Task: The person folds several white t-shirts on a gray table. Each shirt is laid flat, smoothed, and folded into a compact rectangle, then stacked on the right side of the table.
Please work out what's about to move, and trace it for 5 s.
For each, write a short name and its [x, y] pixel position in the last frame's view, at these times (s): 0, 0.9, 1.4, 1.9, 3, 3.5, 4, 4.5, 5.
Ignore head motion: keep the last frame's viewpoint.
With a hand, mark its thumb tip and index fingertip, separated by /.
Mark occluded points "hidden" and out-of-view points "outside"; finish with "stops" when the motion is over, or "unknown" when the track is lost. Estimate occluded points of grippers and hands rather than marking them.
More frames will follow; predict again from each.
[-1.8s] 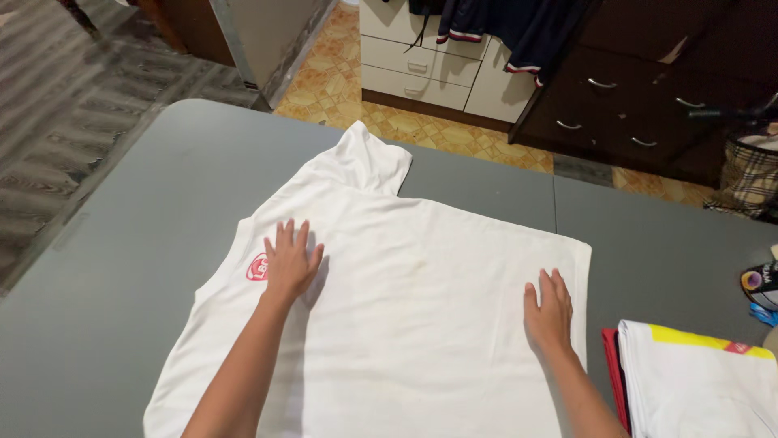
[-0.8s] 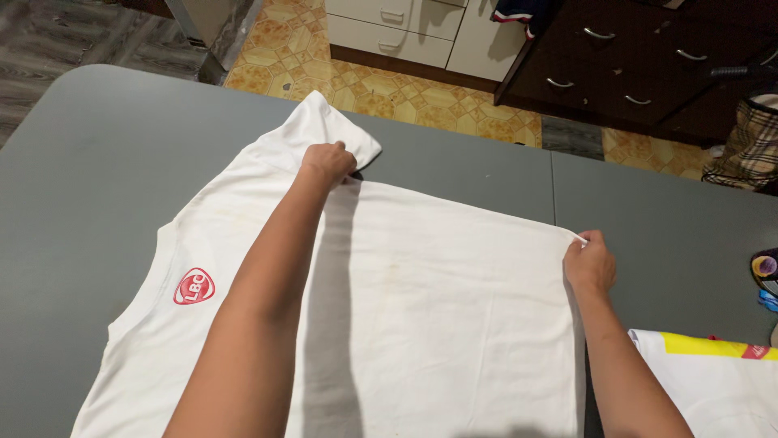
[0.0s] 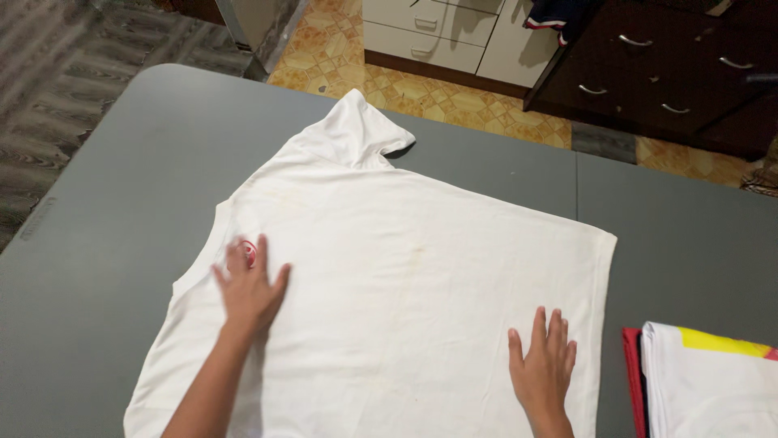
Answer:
white t-shirt with black print and red logo: [395, 298] [384, 313] [381, 317] [390, 321] [394, 335] [395, 337] [392, 334] [397, 351] [396, 349]
left hand: [288, 268]/[259, 238] outside/[210, 397] [169, 434]/[189, 400] [197, 298]/[157, 254] [184, 362]/[167, 360] [182, 357]/[162, 359] [166, 358]/[162, 358] [196, 381]/[168, 366] outside/[408, 385]
right hand: [511, 334]/[543, 311] outside outside [626, 368]/[599, 358] outside outside/[610, 431] [591, 434]/[607, 437] outside [527, 435]/[538, 413]

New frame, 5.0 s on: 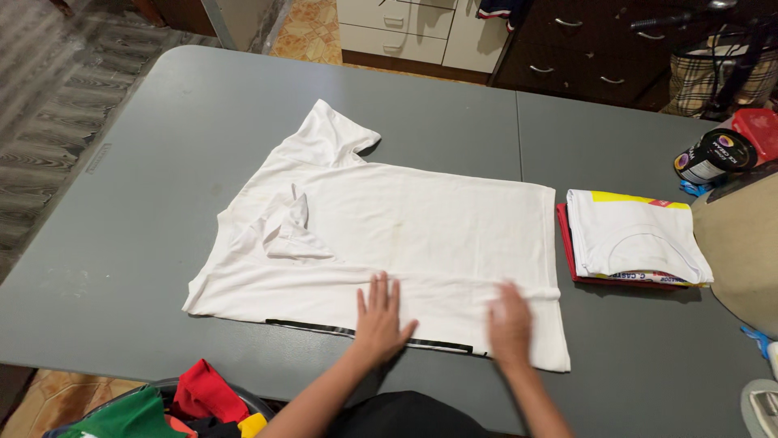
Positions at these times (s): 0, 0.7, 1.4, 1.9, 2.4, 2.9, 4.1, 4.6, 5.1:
left hand: [417, 319]/[395, 275] [261, 282]/[213, 272] [272, 277]/[230, 261] [277, 276]/[230, 261] [283, 276]/[234, 260] [296, 263]/[250, 240] [203, 237]/[264, 244] [225, 257]/[233, 247] [220, 282]/[213, 242]
right hand: [493, 303]/[500, 285] [456, 305]/[470, 277] [280, 261]/[287, 254] [295, 206]/[307, 206] [278, 193]/[295, 201] [284, 192]/[293, 204] [295, 236]/[294, 224] [308, 293]/[300, 288] [320, 281]/[315, 278]

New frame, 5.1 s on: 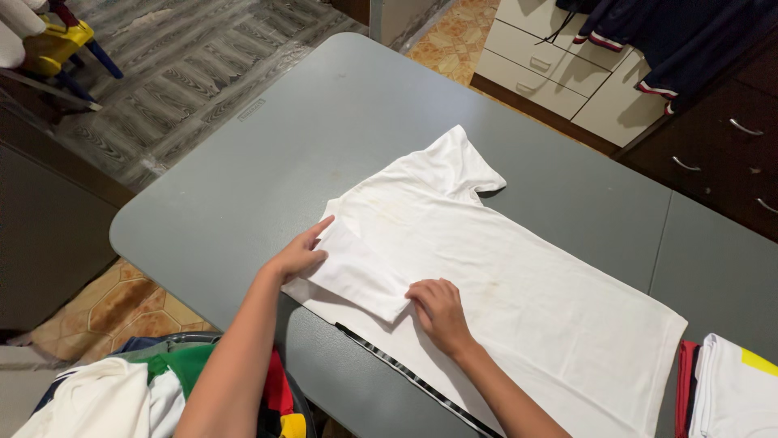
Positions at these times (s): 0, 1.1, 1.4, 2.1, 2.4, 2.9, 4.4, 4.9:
white t-shirt with black print and red logo: [474, 298] [468, 304] [468, 302] [470, 306] [470, 310] [467, 337] stops
left hand: [323, 261]/[329, 220] [384, 248]/[357, 218] [386, 224]/[360, 194] [438, 158]/[421, 134] [443, 157]/[440, 154] [340, 274]/[350, 254] [362, 209]/[371, 206] [360, 198]/[363, 184]
right hand: [412, 305]/[409, 300] [454, 303]/[475, 277] [597, 339]/[628, 325] [670, 334]/[690, 331] [673, 339]/[681, 340] [661, 437]/[662, 429] [675, 375]/[659, 366] [671, 377]/[674, 369]

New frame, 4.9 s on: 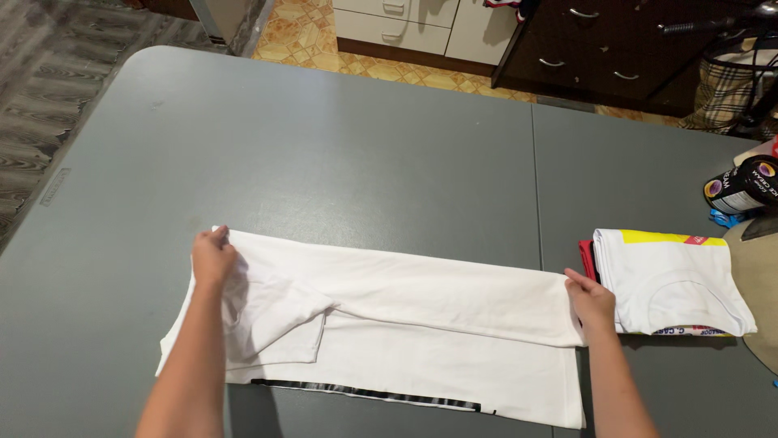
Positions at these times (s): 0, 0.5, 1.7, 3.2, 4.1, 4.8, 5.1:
white t-shirt with black print and red logo: [389, 326] [381, 325] [368, 342] [369, 343] [372, 341] stops
left hand: [226, 242]/[225, 225] [410, 293]/[373, 253] [216, 392]/[214, 383] [210, 285]/[207, 283] [243, 407]/[227, 384] [220, 282]/[212, 268] [230, 293]/[230, 280]
right hand: [567, 280]/[568, 271] [423, 295]/[431, 266] [291, 356]/[292, 348] [316, 397]/[305, 391] [311, 382]/[302, 379] [312, 303]/[311, 267] [321, 316]/[323, 274]

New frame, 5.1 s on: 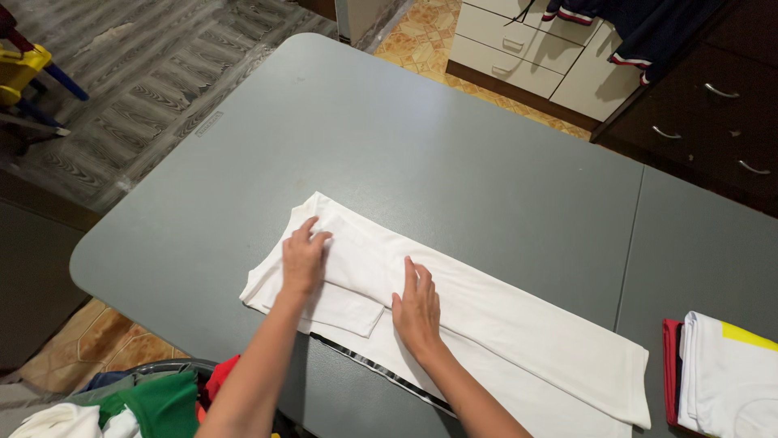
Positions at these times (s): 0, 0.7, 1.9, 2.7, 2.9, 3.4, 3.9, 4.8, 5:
white t-shirt with black print and red logo: [438, 328] [440, 329] [456, 326] [505, 369] [491, 360] [490, 356] [496, 365] [487, 360] [495, 356]
left hand: [326, 247]/[329, 236] [388, 275]/[364, 236] [562, 395]/[530, 348] [413, 282]/[450, 303] [432, 307]/[441, 312] [438, 310]/[443, 297] [450, 291]/[460, 276] [493, 302]/[467, 262] [526, 377]/[532, 342]
right hand: [396, 294]/[409, 257] [520, 328]/[531, 311] [685, 390]/[654, 373] [465, 331]/[478, 295] [505, 337]/[514, 311] [597, 339]/[600, 337] [579, 344]/[585, 344] [569, 352]/[607, 343] [528, 378]/[543, 349]

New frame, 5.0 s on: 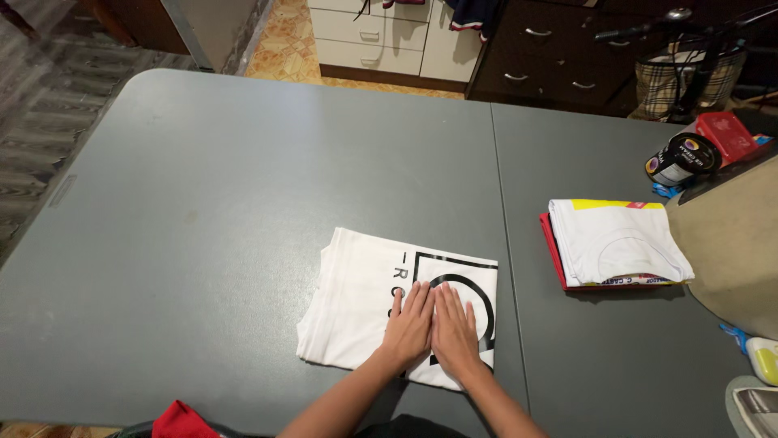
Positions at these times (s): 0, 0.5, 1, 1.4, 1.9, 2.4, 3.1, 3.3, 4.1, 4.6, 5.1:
white t-shirt with black print and red logo: [404, 309] [410, 322] [409, 316] [402, 314] [403, 316] [373, 317] [367, 320] [368, 319] [380, 317] [502, 286] [490, 327]
left hand: [432, 315]/[428, 284] [335, 322]/[320, 291] [379, 265]/[361, 236] [397, 247]/[404, 235] [397, 289]/[408, 277] [324, 305]/[358, 308] [333, 309]/[321, 294] [337, 314]/[342, 276] [367, 336]/[345, 305] [406, 340]/[404, 315] [436, 313]/[423, 289]
right hand: [436, 316]/[440, 288] [468, 341]/[498, 314] [465, 338]/[488, 309] [480, 319]/[480, 315] [465, 300]/[464, 281] [364, 307]/[383, 261] [377, 300]/[388, 269] [380, 282]/[394, 256] [403, 298]/[403, 298] [482, 335]/[479, 312] [538, 388]/[553, 385]

